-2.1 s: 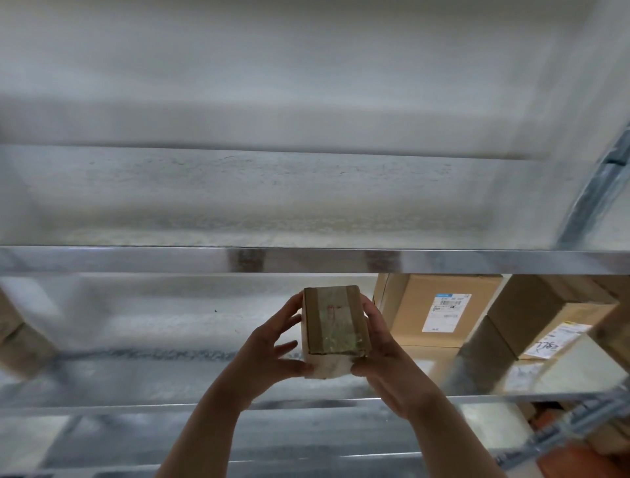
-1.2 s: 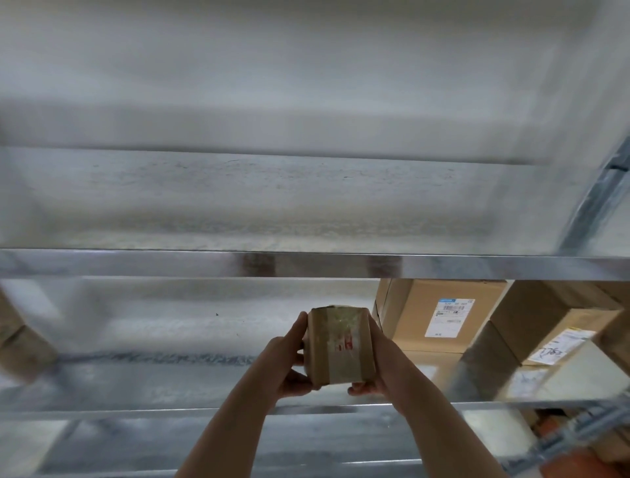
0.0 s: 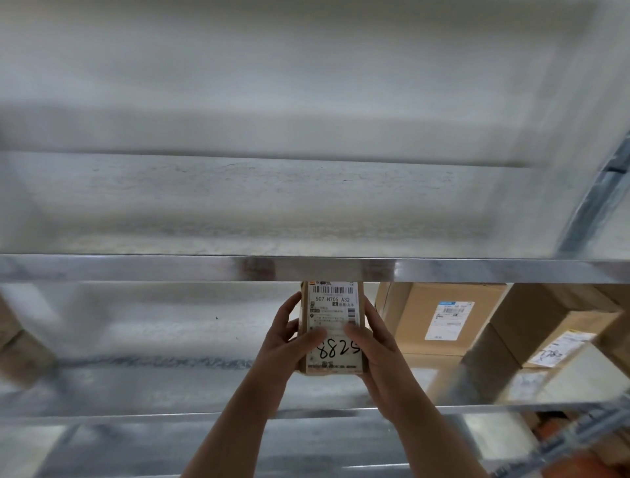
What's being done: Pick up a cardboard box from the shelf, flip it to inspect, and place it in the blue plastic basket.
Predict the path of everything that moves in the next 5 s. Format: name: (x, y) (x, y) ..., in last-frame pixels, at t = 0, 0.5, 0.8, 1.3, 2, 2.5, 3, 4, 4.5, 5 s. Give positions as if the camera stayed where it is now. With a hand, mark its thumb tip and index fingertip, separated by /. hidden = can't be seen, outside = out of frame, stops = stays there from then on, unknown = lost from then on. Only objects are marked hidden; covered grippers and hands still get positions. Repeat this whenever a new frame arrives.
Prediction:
small taped cardboard box marked 8825: (333, 328) (335, 327) (331, 328) (334, 339) (324, 334) stops
left hand: (325, 334)/(310, 294) (325, 327)/(314, 291) (302, 318)/(307, 297) (333, 344)/(318, 310) (313, 328)/(305, 311) (314, 337)/(322, 319) (311, 324)/(315, 309) (315, 372)/(312, 300) (335, 334)/(324, 299) (303, 310)/(313, 297)
right hand: (342, 327)/(348, 293) (348, 324)/(352, 291) (353, 322)/(346, 307) (337, 342)/(349, 299) (341, 342)/(350, 303) (336, 343)/(335, 322) (349, 333)/(347, 320) (360, 318)/(344, 313) (336, 338)/(339, 302) (363, 303)/(347, 293)

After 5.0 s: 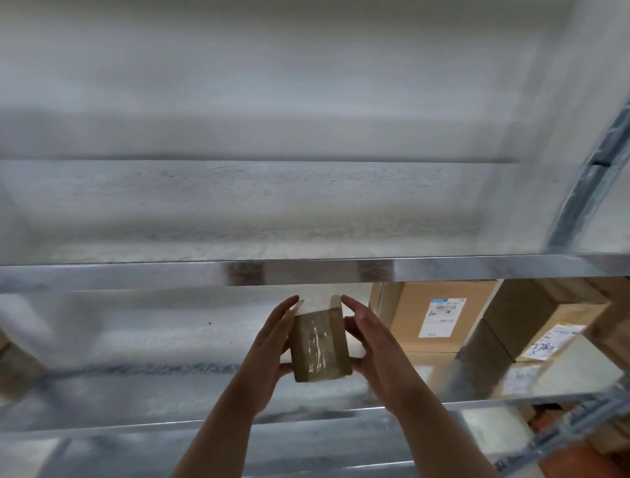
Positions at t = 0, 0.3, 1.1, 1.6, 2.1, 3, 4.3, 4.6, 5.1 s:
small taped cardboard box marked 8825: (320, 339) (318, 330) (329, 330) (333, 338) (333, 328) (324, 360) outside outside outside
left hand: (294, 313)/(304, 300) (289, 306)/(307, 314) (324, 343)/(310, 300) (329, 346)/(315, 307) (304, 323)/(311, 323) (277, 323)/(295, 304) unknown
right hand: (354, 304)/(338, 294) (340, 313)/(325, 302) (336, 325)/(343, 302) (341, 329)/(343, 300) (370, 313)/(350, 314) (346, 316)/(322, 310) outside outside outside

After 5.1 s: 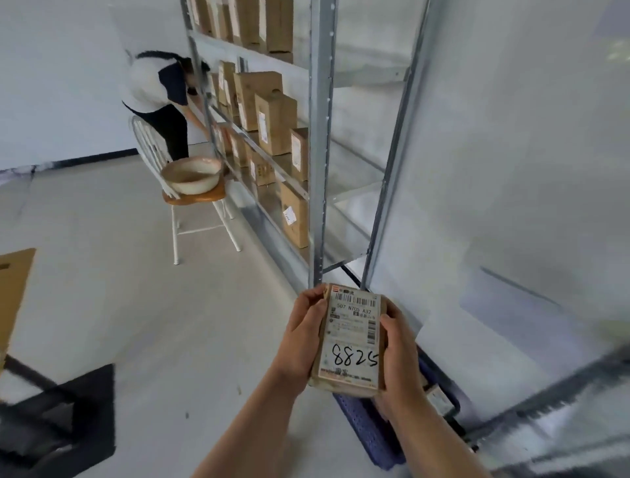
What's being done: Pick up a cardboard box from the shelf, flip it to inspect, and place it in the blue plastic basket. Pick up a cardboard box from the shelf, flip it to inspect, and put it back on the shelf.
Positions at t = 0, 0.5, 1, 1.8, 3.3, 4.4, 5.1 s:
small taped cardboard box marked 8825: (349, 340) (363, 294) (388, 323) (392, 347) (399, 294) hidden hidden
left hand: (322, 305)/(333, 299) (357, 258)/(364, 259) (387, 298)/(391, 297) (387, 335)/(392, 332) (434, 291)/(448, 285) unknown
right hand: (376, 314)/(365, 305) (375, 288)/(386, 275) (397, 322)/(412, 311) (400, 345)/(406, 339) (465, 319)/(475, 310) unknown

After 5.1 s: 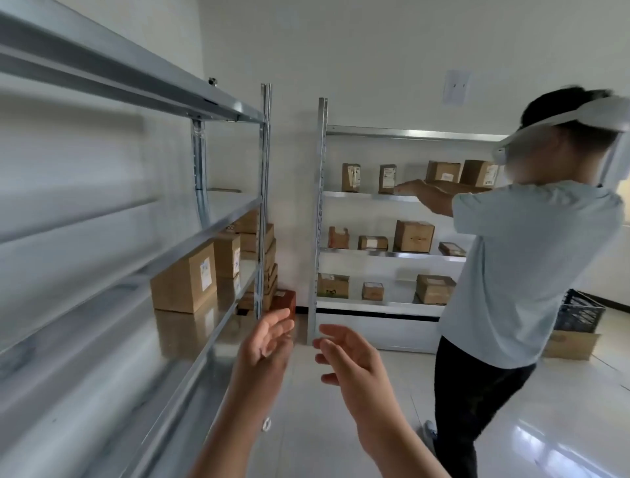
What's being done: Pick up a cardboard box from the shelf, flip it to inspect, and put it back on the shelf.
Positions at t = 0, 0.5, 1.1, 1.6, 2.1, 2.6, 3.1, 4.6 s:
large cardboard box with blue-and-white label: (185, 279) (185, 279) (185, 279) (201, 288) (200, 292) (215, 300) (218, 310) (219, 309)
left hand: (291, 337)/(292, 313) (299, 256)/(294, 245) (229, 257)/(217, 252) (202, 273)/(195, 276) (199, 275)/(194, 275) (205, 267)/(192, 265) (207, 281)/(198, 273) (220, 267)/(225, 272)
right hand: (323, 343)/(317, 330) (313, 259)/(308, 254) (250, 240)/(247, 232) (221, 250)/(220, 252) (214, 250)/(217, 250) (224, 249)/(217, 253) (230, 261)/(228, 270) (231, 258)/(225, 267)

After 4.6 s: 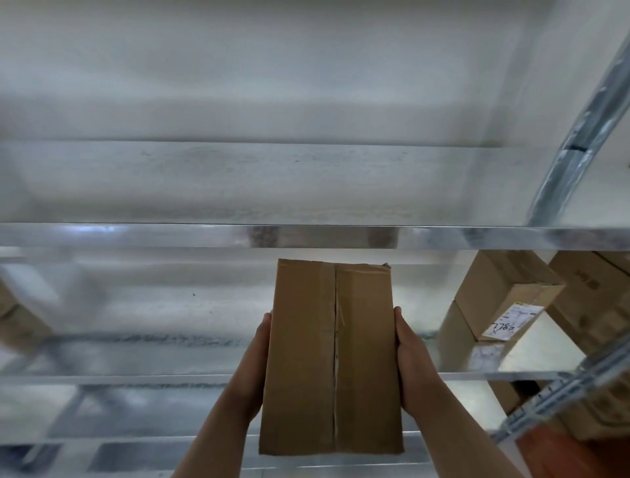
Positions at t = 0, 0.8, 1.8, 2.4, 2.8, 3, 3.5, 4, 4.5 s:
large cardboard box with blue-and-white label: (333, 358) (323, 357) (336, 351) (332, 350) (332, 352) (332, 362) (333, 345) (322, 342) (339, 367)
left hand: (278, 311)/(309, 327) (247, 313)/(273, 325) (270, 313)/(296, 316) (265, 324)/(275, 310) (273, 315)/(310, 326) (275, 305)/(302, 317) (270, 297)/(304, 316) (259, 302)/(297, 313) (276, 303)/(299, 325)
right hand: (398, 312)/(366, 318) (396, 310)/(367, 321) (405, 313)/(359, 323) (388, 308)/(363, 315) (385, 307)/(366, 311) (394, 304)/(369, 309) (385, 293)/(356, 308) (385, 293)/(356, 301) (386, 293)/(354, 314)

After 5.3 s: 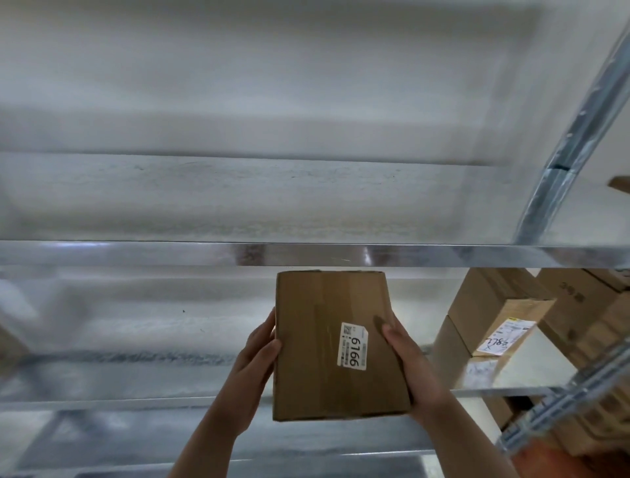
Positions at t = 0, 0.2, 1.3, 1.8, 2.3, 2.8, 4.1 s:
left hand: (281, 334)/(282, 312) (278, 346)/(283, 315) (252, 317)/(266, 338) (295, 329)/(310, 316) (289, 316)/(299, 311) (262, 339)/(273, 314) (299, 335)/(288, 312)
right hand: (380, 321)/(369, 305) (379, 333)/(367, 315) (379, 340)/(370, 337) (365, 336)/(371, 323) (401, 313)/(385, 311) (392, 331)/(375, 335) (397, 334)/(398, 326)

